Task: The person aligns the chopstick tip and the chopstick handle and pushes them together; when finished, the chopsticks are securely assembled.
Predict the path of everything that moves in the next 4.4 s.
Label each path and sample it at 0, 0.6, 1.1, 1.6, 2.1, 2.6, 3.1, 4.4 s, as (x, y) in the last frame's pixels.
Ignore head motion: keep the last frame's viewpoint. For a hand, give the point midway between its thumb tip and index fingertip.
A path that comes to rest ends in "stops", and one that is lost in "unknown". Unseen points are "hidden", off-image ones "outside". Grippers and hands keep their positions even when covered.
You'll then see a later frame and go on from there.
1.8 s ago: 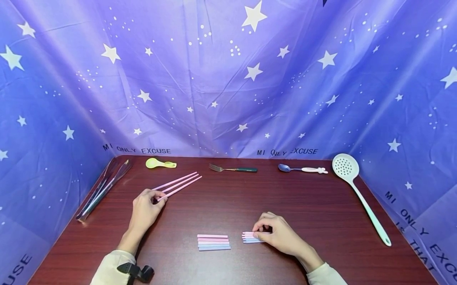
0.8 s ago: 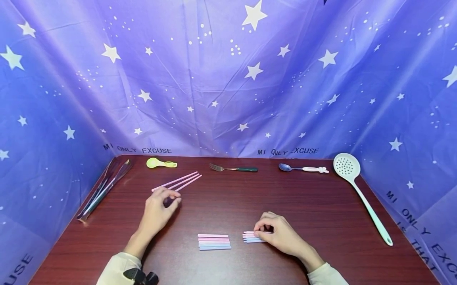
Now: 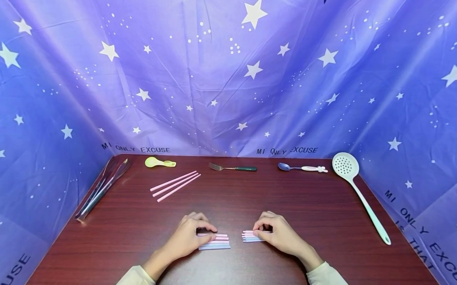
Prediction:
pink chopstick handle: (213, 235) (212, 236) (211, 228) (213, 209) (219, 206) (220, 206) (219, 207) (220, 210)
pink chopstick tip: (256, 232) (257, 232) (258, 229) (256, 210) (253, 206) stops
left hand: (219, 237) (218, 238) (216, 230) (219, 210) (226, 206) (226, 207) (226, 208) (229, 213)
right hand: (256, 235) (257, 235) (258, 232) (255, 212) (252, 207) (250, 209) (249, 210) (246, 212)

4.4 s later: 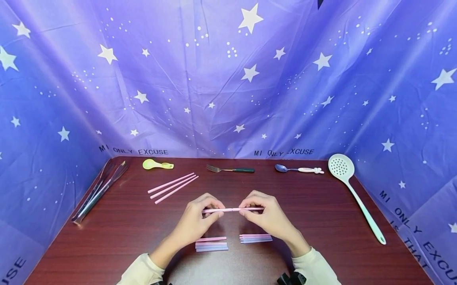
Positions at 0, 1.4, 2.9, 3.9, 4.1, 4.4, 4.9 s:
pink chopstick handle: (218, 211) (216, 211) (180, 197) (175, 196) stops
pink chopstick tip: (248, 209) (246, 208) (207, 191) (195, 186) stops
left hand: (226, 213) (224, 214) (172, 203) (165, 204) stops
right hand: (243, 212) (240, 212) (254, 217) (254, 233) (253, 235) stops

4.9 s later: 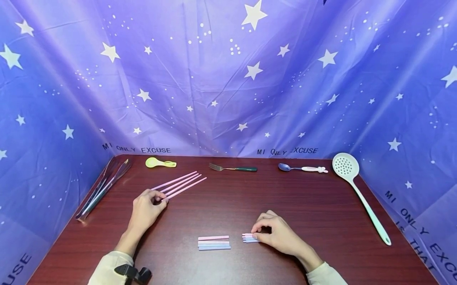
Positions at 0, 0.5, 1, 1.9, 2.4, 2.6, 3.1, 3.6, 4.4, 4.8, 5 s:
pink chopstick handle: (214, 237) (214, 237) (214, 237) (214, 240) (214, 237) (213, 236) (212, 229) (217, 216) (218, 212) stops
pink chopstick tip: (256, 234) (256, 234) (257, 234) (257, 235) (257, 234) (257, 234) (259, 230) (254, 216) stops
left hand: (167, 200) (192, 208) (218, 237) (220, 243) (219, 240) (219, 239) (218, 229) (223, 217) (224, 212) stops
right hand: (255, 237) (255, 237) (255, 237) (256, 238) (255, 238) (256, 237) (257, 232) (252, 218) (249, 218) stops

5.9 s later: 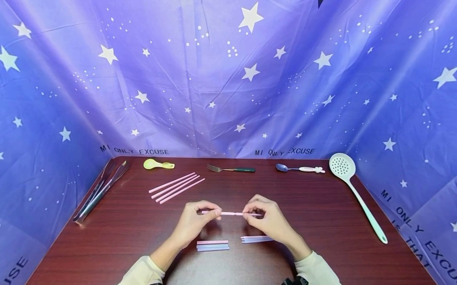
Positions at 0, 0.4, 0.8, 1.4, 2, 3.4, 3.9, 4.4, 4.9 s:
pink chopstick handle: (218, 213) (218, 218) (218, 219) (218, 218) (218, 216) (218, 212) (194, 204) (179, 199) (177, 198)
pink chopstick tip: (248, 215) (247, 216) (247, 217) (247, 216) (247, 214) (250, 210) (223, 198) (202, 191) (199, 188)
left hand: (224, 213) (228, 219) (228, 221) (226, 221) (227, 219) (211, 217) (187, 209) (174, 204) (170, 206)
right hand: (247, 217) (244, 219) (242, 220) (242, 221) (241, 218) (248, 213) (256, 209) (257, 221) (256, 236)

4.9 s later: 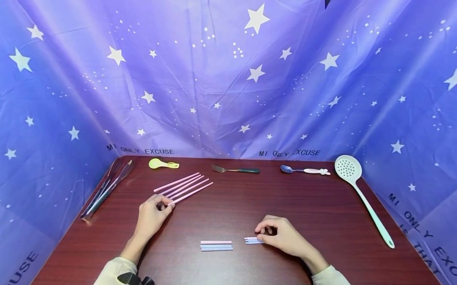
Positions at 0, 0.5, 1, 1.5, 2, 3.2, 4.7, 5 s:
pink chopstick handle: (216, 242) (216, 242) (216, 242) (216, 242) (216, 243) (216, 222) (224, 211) (224, 211)
pink chopstick tip: (257, 238) (259, 238) (260, 237) (260, 236) (260, 236) (262, 220) (257, 212) (257, 212)
left hand: (174, 206) (173, 206) (175, 205) (215, 233) (222, 247) (221, 224) (230, 214) (231, 214)
right hand: (260, 237) (258, 242) (259, 242) (259, 240) (259, 240) (261, 223) (254, 215) (254, 216)

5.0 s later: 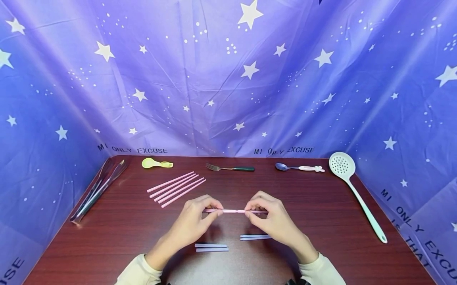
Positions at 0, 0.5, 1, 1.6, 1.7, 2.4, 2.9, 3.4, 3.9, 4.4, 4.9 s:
pink chopstick handle: (219, 211) (220, 210) (221, 210) (220, 212) (220, 212) (220, 212) (222, 213) (223, 214) (217, 215) (198, 209) (182, 202)
pink chopstick tip: (252, 211) (250, 212) (251, 212) (253, 210) (253, 210) (249, 210) (249, 212) (251, 211) (251, 212) (228, 206) (207, 194)
left hand: (225, 213) (225, 212) (227, 214) (228, 216) (228, 216) (227, 216) (227, 217) (230, 218) (210, 219) (189, 214) (175, 207)
right hand: (249, 215) (247, 214) (246, 214) (248, 214) (248, 213) (245, 214) (243, 215) (246, 215) (248, 215) (254, 213) (254, 226)

